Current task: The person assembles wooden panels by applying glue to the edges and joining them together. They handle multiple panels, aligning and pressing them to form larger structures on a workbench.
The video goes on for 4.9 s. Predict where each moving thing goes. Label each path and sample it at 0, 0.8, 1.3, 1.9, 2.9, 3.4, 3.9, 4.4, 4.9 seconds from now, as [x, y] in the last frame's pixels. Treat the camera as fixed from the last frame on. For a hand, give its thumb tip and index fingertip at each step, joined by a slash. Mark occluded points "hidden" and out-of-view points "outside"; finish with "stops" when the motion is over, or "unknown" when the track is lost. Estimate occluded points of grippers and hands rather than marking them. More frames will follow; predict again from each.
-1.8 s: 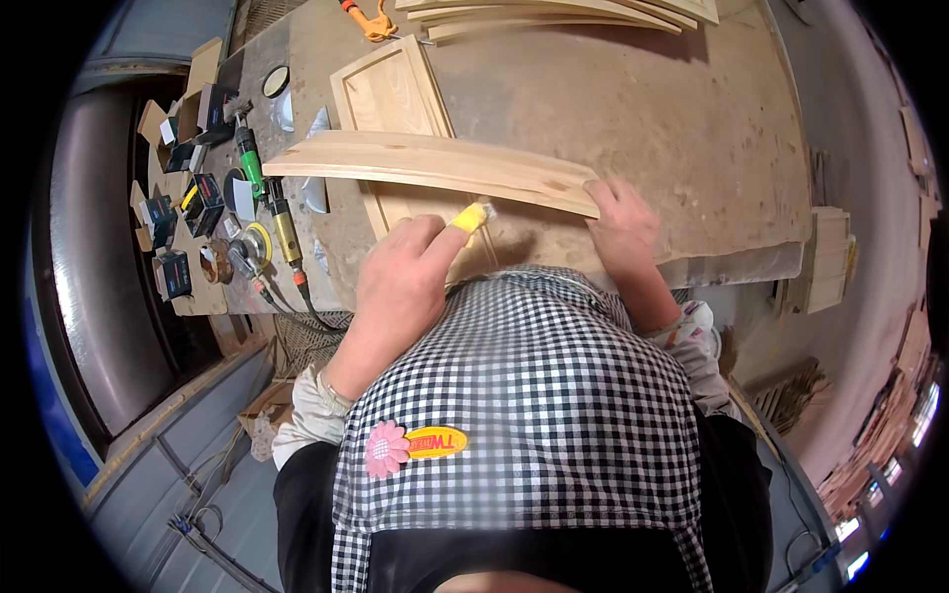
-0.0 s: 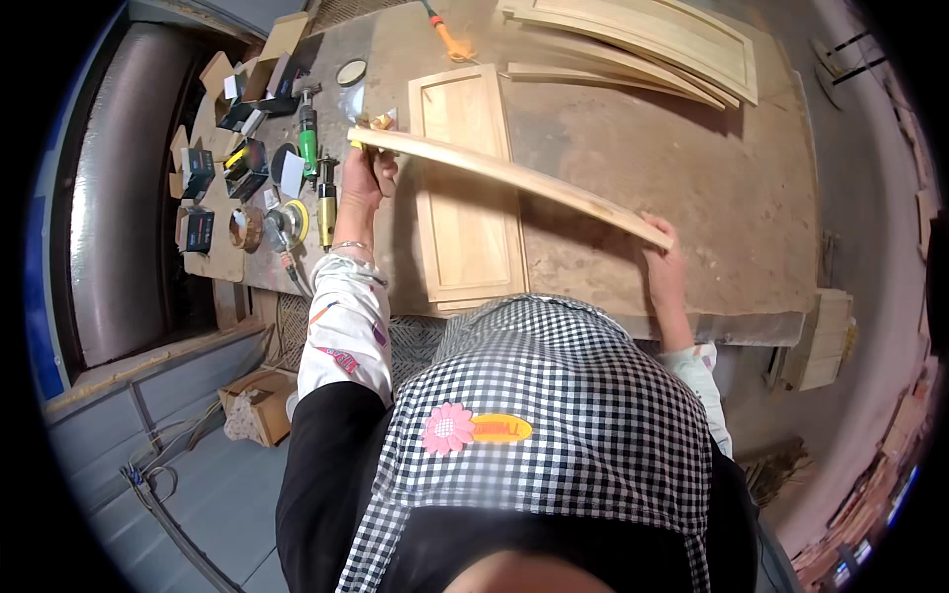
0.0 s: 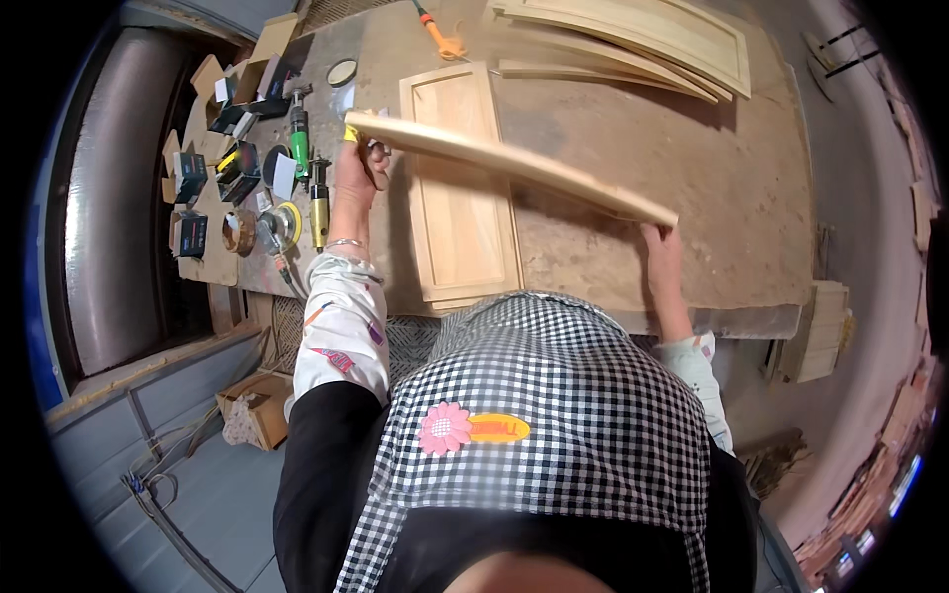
framed wooden door panel: [512, 162] [524, 191] [586, 103] [621, 9] [632, 3] stops
wooden door panel with knot and crack: [461, 190] [461, 190] [461, 190] [461, 190] [505, 182] [509, 192] [528, 187] [507, 196] [499, 187]
wood-handled scraper knife: [371, 136] [381, 146] [368, 201] [394, 256] [347, 272] [369, 245] [375, 238] [379, 233] [387, 239]
left hand: [359, 128]/[380, 123] [371, 155]/[385, 158] [375, 206]/[374, 199] [402, 264]/[401, 251] [365, 267]/[362, 262] [388, 251]/[386, 237] [421, 184]/[413, 165] [382, 239]/[380, 231] [248, 245]/[247, 236]
right hand: [646, 227]/[648, 215] [660, 217]/[655, 223] [702, 160]/[700, 135] [711, 86]/[730, 70] [611, 250]/[586, 223] [616, 251]/[636, 214] [619, 248]/[642, 211] [615, 249]/[636, 215] [575, 240]/[602, 218]

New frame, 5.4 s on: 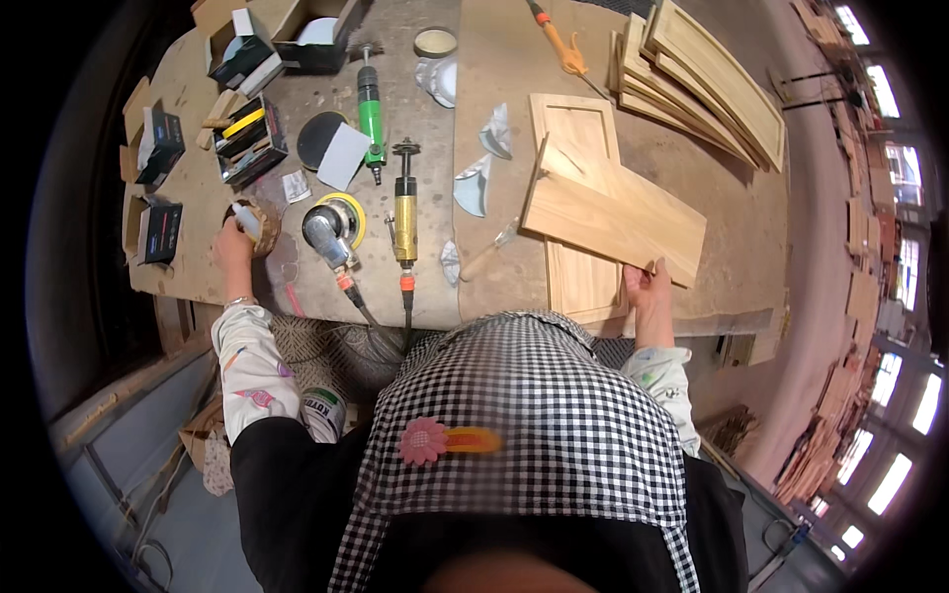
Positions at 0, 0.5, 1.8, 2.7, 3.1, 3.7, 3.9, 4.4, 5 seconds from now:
wooden door panel with knot and crack: [614, 212] [616, 211] [419, 182] [410, 179] [406, 180] [411, 165] [412, 164] [400, 167] [402, 184]
small white glue bottle: [246, 218] [246, 218] [246, 218] [246, 218] [250, 213] [255, 207] [253, 205] [222, 204] [317, 326]
left hand: [239, 227]/[237, 223] [211, 259]/[205, 250] [333, 260]/[326, 220] [360, 300]/[368, 262] [244, 264]/[228, 230] [257, 209]/[238, 205] [261, 211]/[243, 213] [225, 212]/[214, 208] [320, 338]/[308, 284]
right hand: [661, 256]/[645, 254] [665, 238]/[652, 231] [453, 249]/[427, 240] [452, 241]/[425, 233] [456, 241]/[430, 231] [443, 244]/[423, 229] [438, 245]/[419, 229] [433, 242]/[416, 227] [431, 254]/[408, 242]

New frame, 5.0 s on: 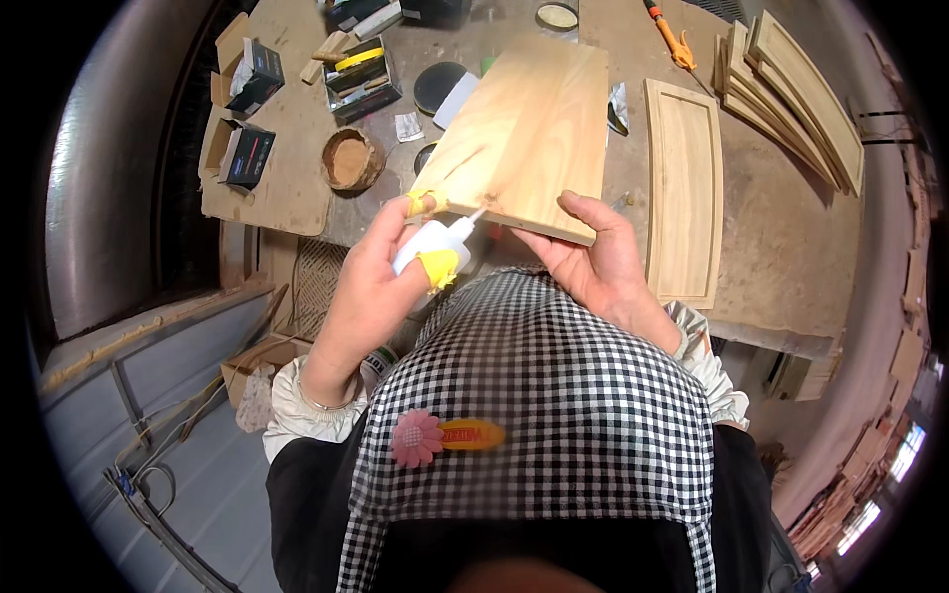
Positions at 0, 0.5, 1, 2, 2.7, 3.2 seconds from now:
wooden door panel with knot and crack: [526, 136] [525, 137] [527, 135] [530, 126] [520, 105] [471, 97]
small white glue bottle: [437, 245] [454, 250] [446, 248] [418, 227] [352, 144] [363, 152]
left hand: [441, 256]/[435, 202] [446, 267]/[448, 203] [442, 266]/[442, 198] [416, 239]/[399, 182] [325, 151]/[318, 136] [360, 175]/[362, 178]
right hand: [567, 195]/[536, 185] [567, 195]/[535, 187] [567, 196]/[536, 185] [586, 183]/[548, 172] [602, 146]/[571, 140] [532, 138]/[515, 133]

